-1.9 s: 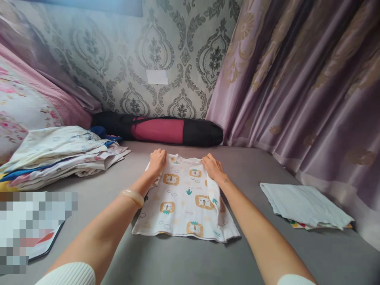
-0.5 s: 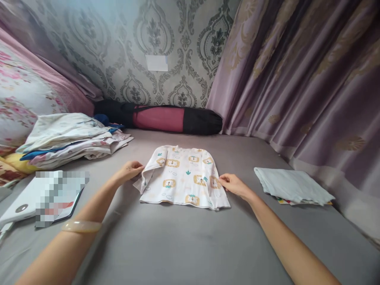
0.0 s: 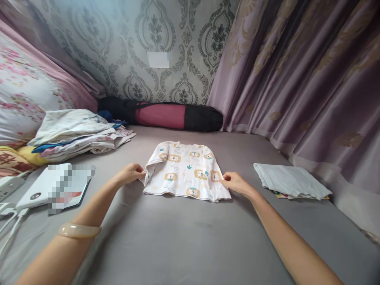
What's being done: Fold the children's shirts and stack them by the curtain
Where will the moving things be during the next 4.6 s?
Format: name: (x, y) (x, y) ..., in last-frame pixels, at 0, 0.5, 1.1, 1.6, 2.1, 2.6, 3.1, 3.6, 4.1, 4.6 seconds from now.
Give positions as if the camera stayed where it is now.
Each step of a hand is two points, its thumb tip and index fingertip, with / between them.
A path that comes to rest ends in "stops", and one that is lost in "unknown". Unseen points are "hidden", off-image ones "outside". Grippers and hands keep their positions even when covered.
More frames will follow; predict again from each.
left hand: (148, 175)/(144, 176) (131, 152)/(130, 152) (122, 141)/(121, 139) (164, 146)/(165, 145) (209, 165)/(212, 164) (211, 168)/(213, 163) (209, 166)/(209, 160) (182, 177)/(183, 174) (152, 183)/(149, 178) (158, 178)/(158, 172)
right hand: (221, 182)/(224, 183) (237, 161)/(237, 160) (247, 157)/(243, 157) (227, 149)/(224, 150) (208, 149)/(205, 147) (210, 148)/(206, 146) (233, 162)/(230, 159) (214, 181)/(216, 183) (214, 193)/(219, 200) (214, 189)/(220, 195)

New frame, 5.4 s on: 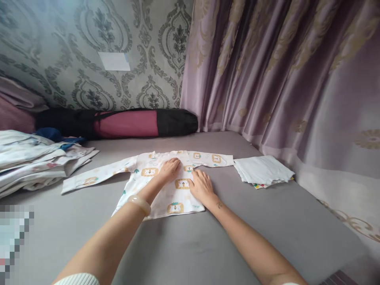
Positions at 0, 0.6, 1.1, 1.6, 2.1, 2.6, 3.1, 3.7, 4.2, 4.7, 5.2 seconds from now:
left hand: (179, 167)/(182, 165) (189, 161)/(188, 157) (190, 163)/(188, 156) (192, 163)/(189, 156) (194, 164)/(190, 156) (193, 166)/(190, 155) (193, 160)/(190, 153) (164, 163)/(162, 162) (154, 160)/(152, 158) (155, 161)/(153, 157) (151, 159)/(151, 155)
right hand: (189, 180)/(191, 174) (208, 169)/(206, 167) (226, 165)/(229, 158) (222, 163)/(225, 157) (220, 146)/(221, 141) (205, 139)/(205, 130) (183, 144)/(183, 136) (174, 150)/(174, 140) (160, 164)/(158, 152) (158, 174)/(149, 168) (166, 166)/(161, 159)

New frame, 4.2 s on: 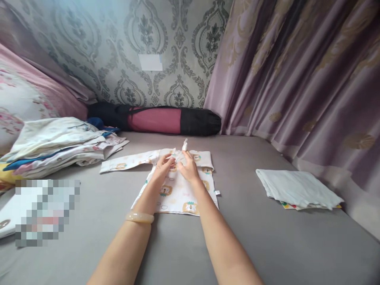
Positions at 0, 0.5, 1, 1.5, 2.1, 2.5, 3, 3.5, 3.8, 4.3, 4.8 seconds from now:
left hand: (175, 157)/(172, 155) (175, 158)/(173, 154) (172, 156)/(172, 151) (169, 159)/(170, 155) (170, 160)/(171, 156) (171, 160)/(172, 155) (176, 164)/(177, 159) (174, 161)/(177, 158) (174, 163)/(177, 159) (167, 157)/(171, 154) (153, 153)/(156, 151)
right hand: (180, 162)/(179, 150) (177, 171)/(169, 164) (185, 165)/(181, 157) (181, 159)/(190, 155) (196, 159)/(206, 155) (194, 157)/(202, 152) (191, 156)/(198, 151) (183, 156)/(188, 150) (183, 156)/(188, 151) (174, 157)/(177, 150) (169, 158)/(172, 152)

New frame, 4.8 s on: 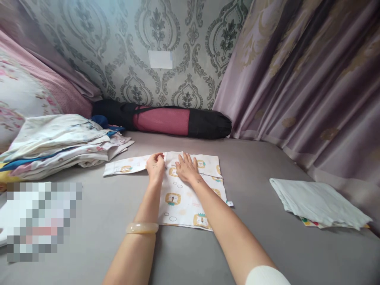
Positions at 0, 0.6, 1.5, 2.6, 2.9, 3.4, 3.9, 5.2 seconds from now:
left hand: (160, 157)/(163, 154) (150, 159)/(151, 155) (119, 164)/(114, 162) (114, 149)/(109, 149) (119, 129)/(118, 127) (147, 121)/(146, 120) (191, 145)/(190, 145) (167, 163)/(170, 167)
right hand: (177, 162)/(179, 155) (171, 162)/(175, 155) (172, 160)/(172, 156) (165, 162)/(166, 159) (163, 162)/(166, 157) (173, 156)/(173, 149) (204, 157)/(195, 157) (209, 162)/(207, 164)

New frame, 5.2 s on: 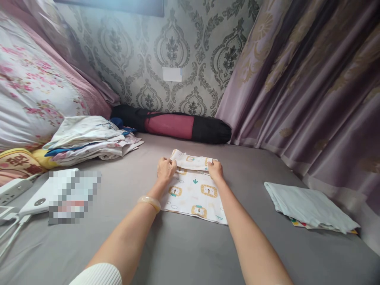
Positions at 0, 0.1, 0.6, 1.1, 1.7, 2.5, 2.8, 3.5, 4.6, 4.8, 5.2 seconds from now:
left hand: (172, 161)/(174, 165) (172, 161)/(173, 165) (168, 162)/(171, 159) (170, 163)/(172, 161) (170, 162)/(172, 158) (180, 164)/(180, 158) (183, 160)/(179, 162) (185, 161)/(183, 159) (187, 163)/(185, 156) (187, 162)/(184, 155) (185, 165)/(182, 163)
right hand: (209, 163)/(207, 165) (209, 163)/(208, 165) (200, 161)/(196, 155) (173, 161)/(171, 156) (174, 157)/(173, 152) (182, 162)/(181, 156) (186, 162)/(186, 156) (191, 164)/(192, 158) (202, 164)/(203, 159) (202, 164)/(203, 159) (198, 173)/(200, 165)

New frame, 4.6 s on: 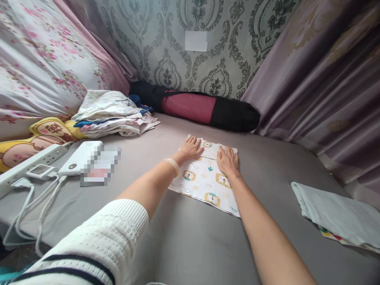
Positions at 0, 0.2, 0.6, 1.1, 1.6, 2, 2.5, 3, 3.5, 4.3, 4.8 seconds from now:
white lion-print children's shirt: (207, 170) (207, 170) (207, 170) (207, 170) (207, 170) (207, 170) (205, 171) (205, 172) (206, 173) (208, 180) (206, 208)
left hand: (203, 148)/(201, 141) (203, 148)/(200, 141) (201, 150)/(198, 148) (197, 173)/(198, 162) (195, 188)/(198, 175) (175, 176)/(177, 165) (166, 177)/(161, 178) (168, 182)/(163, 180) (171, 189)/(171, 179) (166, 186)/(166, 184) (153, 221)/(156, 217)
right hand: (220, 152)/(221, 147) (219, 153)/(221, 147) (215, 161)/(217, 153) (212, 177)/(212, 167) (205, 189)/(203, 176) (221, 195)/(218, 181) (239, 203)/(242, 202) (238, 210)/(239, 214) (239, 205)/(237, 204) (253, 224)/(242, 211) (263, 274)/(246, 256)

